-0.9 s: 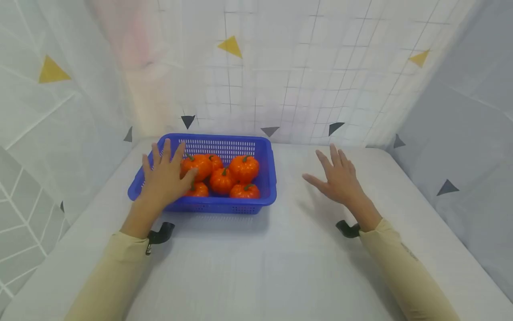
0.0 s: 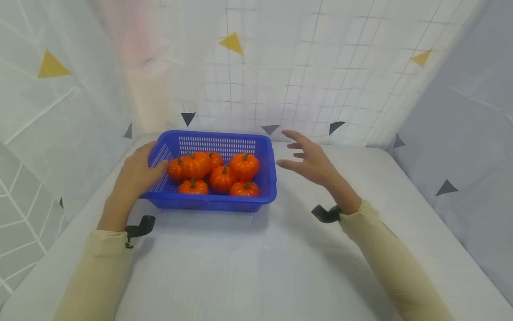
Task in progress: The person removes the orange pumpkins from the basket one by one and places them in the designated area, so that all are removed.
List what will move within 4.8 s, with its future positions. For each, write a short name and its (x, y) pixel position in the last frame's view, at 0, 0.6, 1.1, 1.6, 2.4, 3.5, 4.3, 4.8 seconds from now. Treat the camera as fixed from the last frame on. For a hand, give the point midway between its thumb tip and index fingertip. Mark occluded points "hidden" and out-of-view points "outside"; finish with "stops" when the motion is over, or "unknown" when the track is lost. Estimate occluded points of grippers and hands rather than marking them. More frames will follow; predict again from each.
small orange pumpkin: (244, 167) (244, 167) (244, 167) (244, 167) (243, 167) (255, 147) (278, 144) (288, 142)
right hand: (285, 147) (268, 153) (258, 155) (251, 156) (244, 165) (255, 146) (279, 140) (289, 138)

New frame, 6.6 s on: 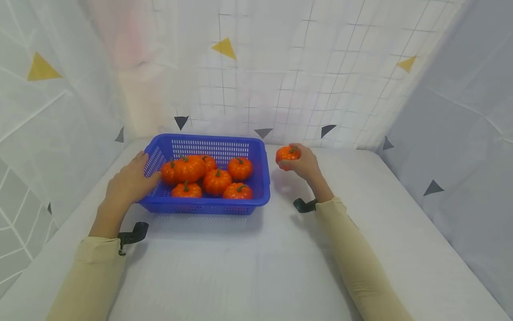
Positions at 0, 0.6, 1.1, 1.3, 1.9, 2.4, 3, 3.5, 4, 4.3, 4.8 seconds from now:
right hand: (291, 153) (297, 156) (296, 158) (295, 160) (292, 163) (291, 163) (293, 158) (295, 143) (284, 130) (273, 125) (252, 126)

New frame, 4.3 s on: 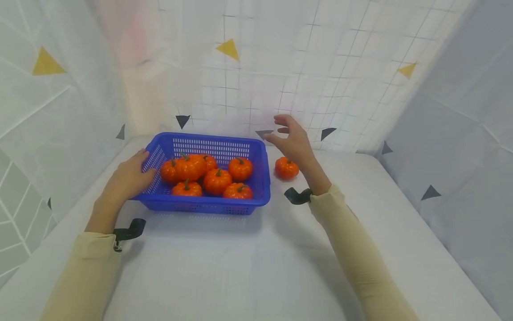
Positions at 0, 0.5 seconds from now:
right hand: (274, 126) (254, 126)

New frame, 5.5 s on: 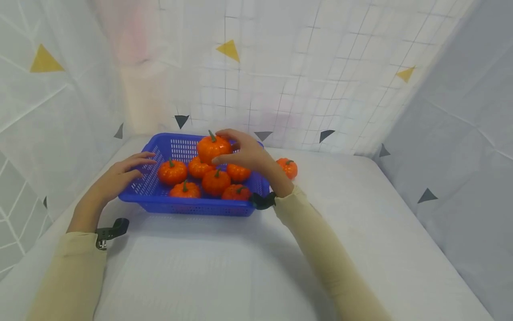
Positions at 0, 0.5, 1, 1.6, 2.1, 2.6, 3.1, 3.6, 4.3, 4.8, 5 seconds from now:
small orange pumpkin: (214, 150) (228, 153) (241, 150) (262, 148) (277, 145) (293, 148) (301, 147) (307, 149) (310, 158) (309, 164) (310, 166)
right hand: (218, 147) (232, 149) (246, 147) (267, 146) (283, 144) (298, 145) (306, 146) (311, 146) (316, 156) (317, 161) (316, 163)

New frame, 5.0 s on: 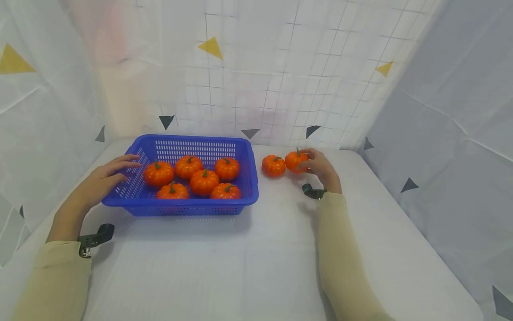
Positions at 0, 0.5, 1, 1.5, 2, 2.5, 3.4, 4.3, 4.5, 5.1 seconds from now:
right hand: (304, 159) (303, 163) (302, 164) (304, 154) (293, 144) (272, 142) (227, 157) (226, 194) stops

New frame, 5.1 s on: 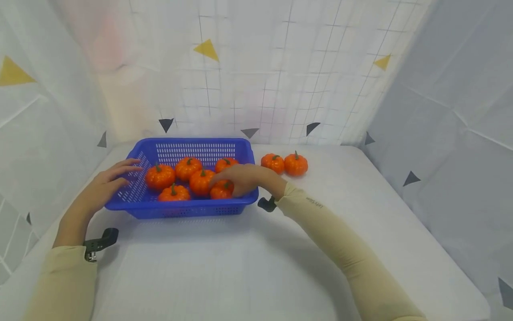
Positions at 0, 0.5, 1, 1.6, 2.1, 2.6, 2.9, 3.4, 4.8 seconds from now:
small orange pumpkin: (224, 190) (223, 185) (227, 180) (234, 169) (251, 155) (268, 143) (278, 138) (291, 136) (317, 136)
right hand: (224, 193) (224, 186) (226, 180) (234, 168) (250, 153) (266, 139) (276, 134) (291, 131) (322, 132)

